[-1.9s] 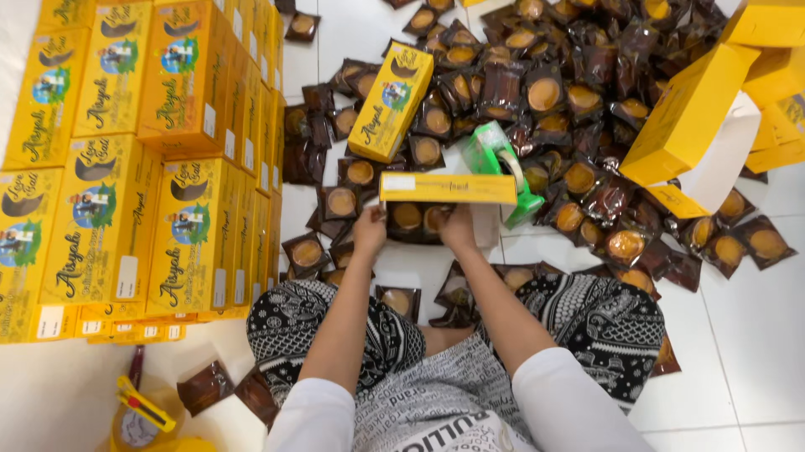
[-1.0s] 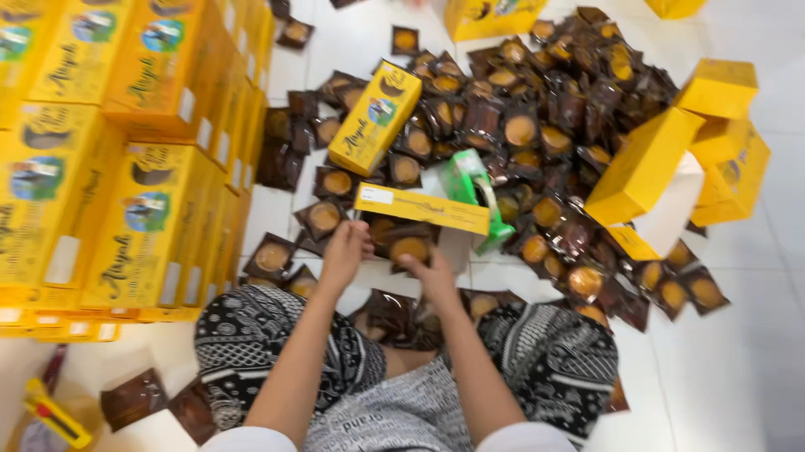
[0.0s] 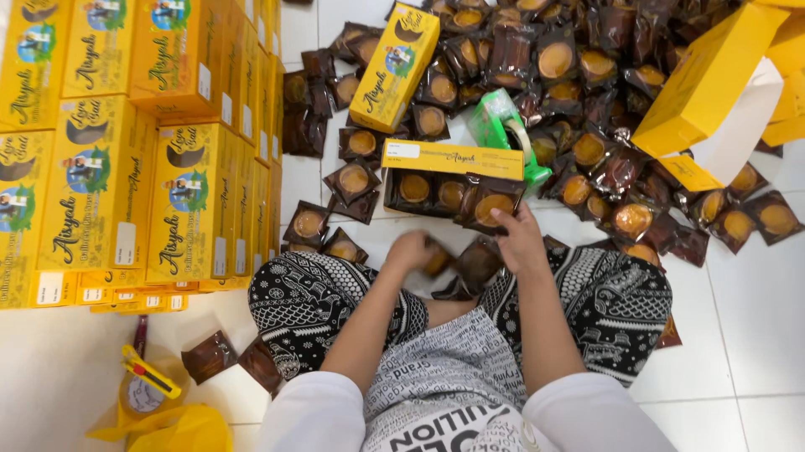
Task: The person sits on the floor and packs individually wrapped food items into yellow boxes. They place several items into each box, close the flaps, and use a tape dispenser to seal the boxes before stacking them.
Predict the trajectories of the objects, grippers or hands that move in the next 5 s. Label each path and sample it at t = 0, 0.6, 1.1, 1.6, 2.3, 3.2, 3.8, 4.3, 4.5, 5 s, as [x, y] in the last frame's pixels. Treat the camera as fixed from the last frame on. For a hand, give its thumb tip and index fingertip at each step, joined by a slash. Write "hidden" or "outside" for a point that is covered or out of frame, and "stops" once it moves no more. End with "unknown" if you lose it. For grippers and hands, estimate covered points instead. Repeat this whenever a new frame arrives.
yellow pie box: [453, 172] [453, 172] [454, 170] [445, 179] [441, 190] [439, 193] [422, 211] [419, 209] [427, 207] [438, 180]
green tape dispenser: [509, 136] [509, 136] [509, 136] [509, 136] [509, 136] [506, 134] [491, 138] stops
pie in brown wrapper: [434, 257] [444, 194] [450, 193] [450, 193] hidden hidden hidden hidden hidden hidden
left hand: [436, 248]/[429, 242] [436, 200]/[427, 186] [399, 189]/[377, 181] [400, 206]/[378, 201] [370, 206]/[380, 183] [450, 204]/[440, 166] [443, 209]/[431, 181] [444, 207]/[433, 182] [445, 223]/[446, 190] [436, 229]/[418, 195]
right hand: [489, 211]/[499, 192] [481, 218]/[497, 190] [494, 200]/[507, 183] [467, 201]/[473, 176] [498, 182]/[490, 171] [525, 175]/[543, 158] [484, 170]/[486, 171] [444, 191]/[458, 192] [480, 193]/[499, 194] [496, 207]/[493, 208]

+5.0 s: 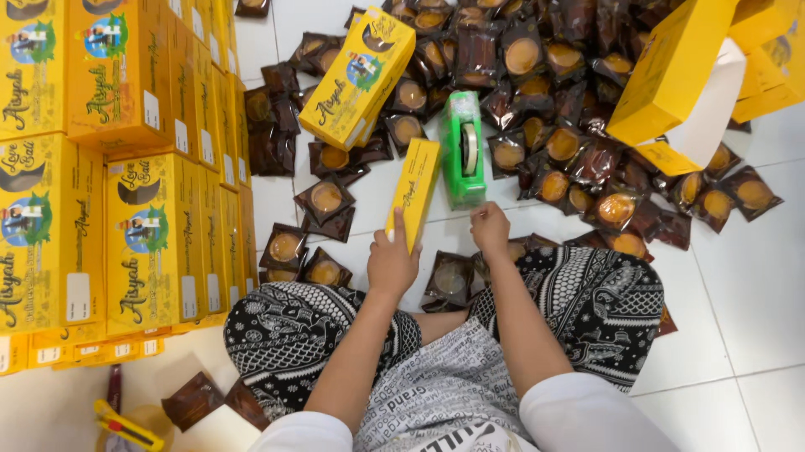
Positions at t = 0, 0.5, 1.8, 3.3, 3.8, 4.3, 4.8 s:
yellow pie box: [414, 195] [408, 203] [432, 194] [397, 175] [106, 243] [112, 226] [112, 226]
yellow pie box: [357, 77] [357, 77] [357, 77] [357, 77] [357, 77] [357, 77] [411, 141]
left hand: [416, 245]/[394, 212] [410, 245]/[398, 209] [399, 260]/[349, 187] [395, 226]/[349, 187] [141, 229]/[103, 205] [317, 134]/[275, 89] [412, 171]/[392, 151]
right hand: [476, 215]/[473, 216] [454, 215]/[466, 212] [500, 189]/[508, 158] [431, 236]/[431, 225] [423, 233]/[421, 225] [423, 240]/[419, 232] [457, 208]/[450, 199]

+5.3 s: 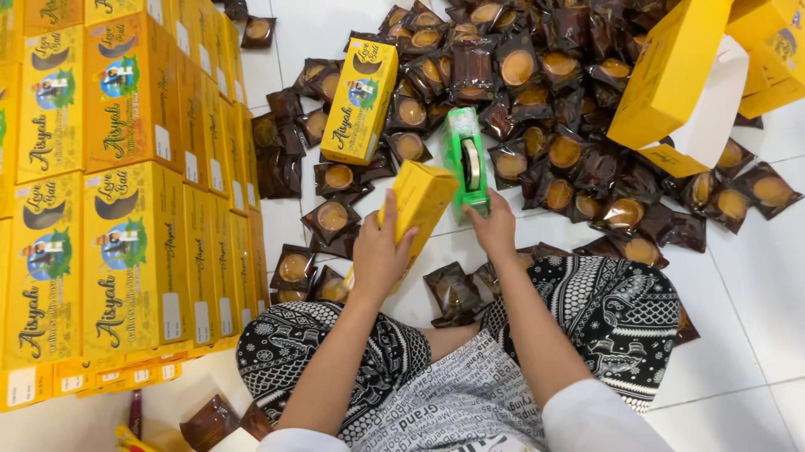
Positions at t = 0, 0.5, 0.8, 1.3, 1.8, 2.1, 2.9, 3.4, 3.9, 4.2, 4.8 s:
yellow pie box: [405, 223] [403, 241] [400, 244] [399, 232] [411, 216] [398, 222] [396, 218] [397, 218] [383, 222] [410, 216] [402, 217]
left hand: [414, 229]/[387, 192] [422, 239]/[405, 214] [420, 241]/[408, 217] [402, 269]/[366, 224] [412, 264]/[384, 234] [402, 261]/[390, 229] [402, 241]/[391, 235] [393, 270]/[373, 221] [387, 222]/[316, 180] [417, 245]/[388, 219] [416, 237]/[403, 227]
right hand: [464, 209]/[487, 190] [475, 220]/[477, 223] [417, 219]/[434, 208] [473, 191]/[468, 189] [409, 214]/[415, 205] [463, 199]/[478, 199] [415, 221]/[423, 203] [450, 209]/[475, 205] [412, 257]/[423, 222] [468, 187]/[471, 187] [472, 220]/[475, 221]

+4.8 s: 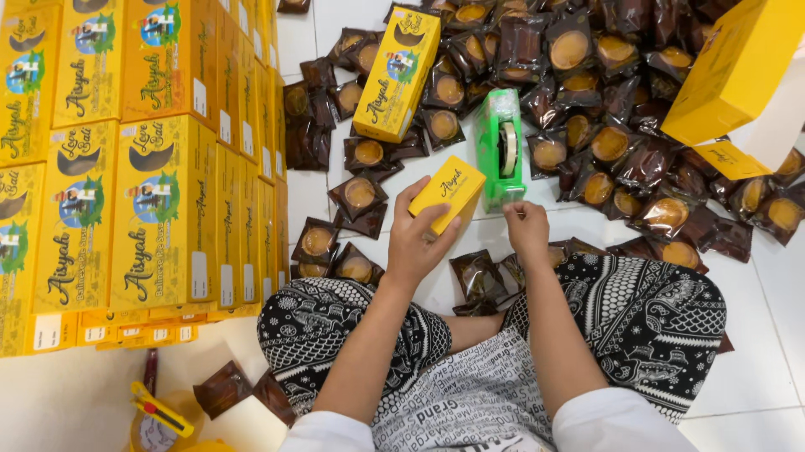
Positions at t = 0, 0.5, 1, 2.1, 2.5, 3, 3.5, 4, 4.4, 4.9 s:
yellow pie box: [445, 196] [455, 201] [434, 196] [220, 132] [239, 124] [228, 116] [273, 152] [292, 139] [303, 132] [303, 132]
yellow pie box: [398, 73] [398, 73] [398, 73] [398, 73] [398, 73] [398, 73] [398, 73] [398, 73] [398, 73] [431, 91]
bunch of pies in brown wrappers: [352, 207] [352, 207] [352, 207] [411, 181] [416, 160] [394, 175] [424, 208] [437, 214] [429, 210] [438, 225]
left hand: [457, 219]/[445, 207] [461, 220]/[449, 212] [453, 217]/[444, 188] [278, 169]/[227, 153] [283, 162]/[244, 158] [282, 156]/[241, 150] [324, 172]/[278, 153] [331, 177]/[321, 145] [383, 119]/[349, 86] [412, 129]/[411, 124]
right hand: [507, 209]/[509, 210] [505, 193]/[494, 196] [427, 248]/[463, 209] [421, 224]/[399, 201] [299, 149]/[289, 122] [368, 225]/[359, 192] [408, 237]/[402, 212] [454, 268]/[440, 236] [437, 261]/[422, 229] [482, 189]/[474, 179]

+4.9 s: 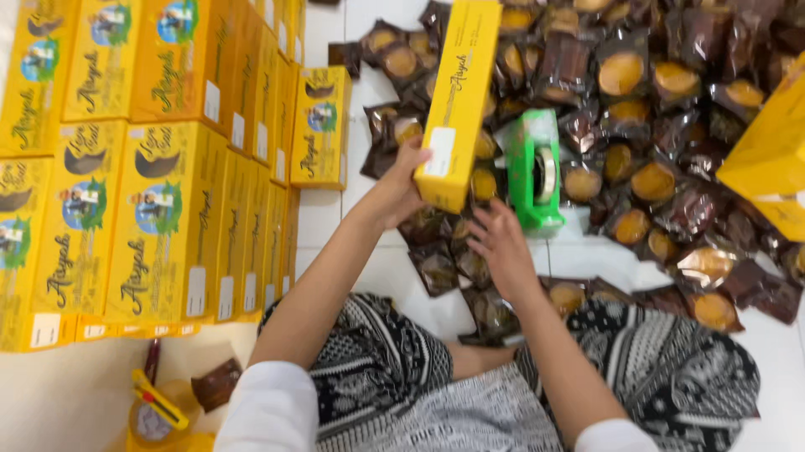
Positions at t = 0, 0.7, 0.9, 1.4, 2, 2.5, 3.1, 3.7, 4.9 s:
yellow pie box: [458, 103] [357, 153] [358, 150] [451, 219] [447, 240] [444, 236] [454, 247] [459, 217] [449, 252]
bunch of pies in brown wrappers: [450, 249] [454, 239] [449, 181] [415, 168] stops
left hand: [431, 148]/[433, 137] [371, 192]/[310, 166] [368, 191]/[313, 165] [455, 232]/[437, 187] [459, 248]/[443, 213] [459, 251]/[452, 219] [440, 300]/[420, 234] [454, 273]/[434, 229] [436, 267]/[426, 253]
right hand: [501, 217]/[495, 201] [439, 271]/[456, 222] [412, 223]/[433, 185] [539, 226]/[568, 206] [520, 197]/[525, 200] [473, 206]/[482, 190] [531, 206]/[530, 206] [450, 238]/[471, 238] [485, 262]/[501, 267]

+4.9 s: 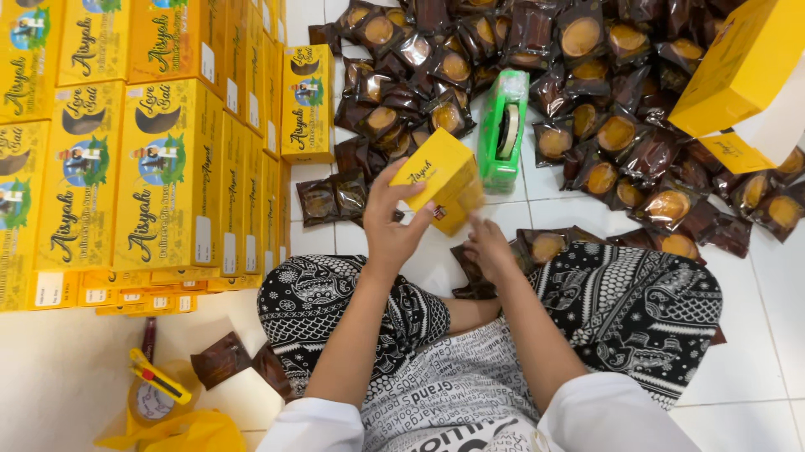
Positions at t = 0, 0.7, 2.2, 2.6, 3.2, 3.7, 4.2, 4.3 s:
yellow pie box: [440, 180] [450, 177] [343, 87] [293, 78] [300, 86] stops
yellow pie box: hidden [417, 31] [417, 31] [417, 31] [416, 11] [445, 89] [463, 188] [446, 170]
left hand: [429, 200]/[419, 185] [458, 197]/[452, 167] [388, 141]/[341, 88] [323, 120]/[300, 99] [461, 42]/[413, 28] [420, 106]/[422, 96] [460, 183]/[420, 147] [449, 190]/[419, 150]
right hand: [472, 211]/[486, 221] [508, 163]/[509, 163] [426, 202]/[423, 175] [453, 209]/[451, 201] [443, 205]/[438, 198] [466, 182]/[454, 176] [462, 198]/[469, 179] [503, 168]/[514, 155]

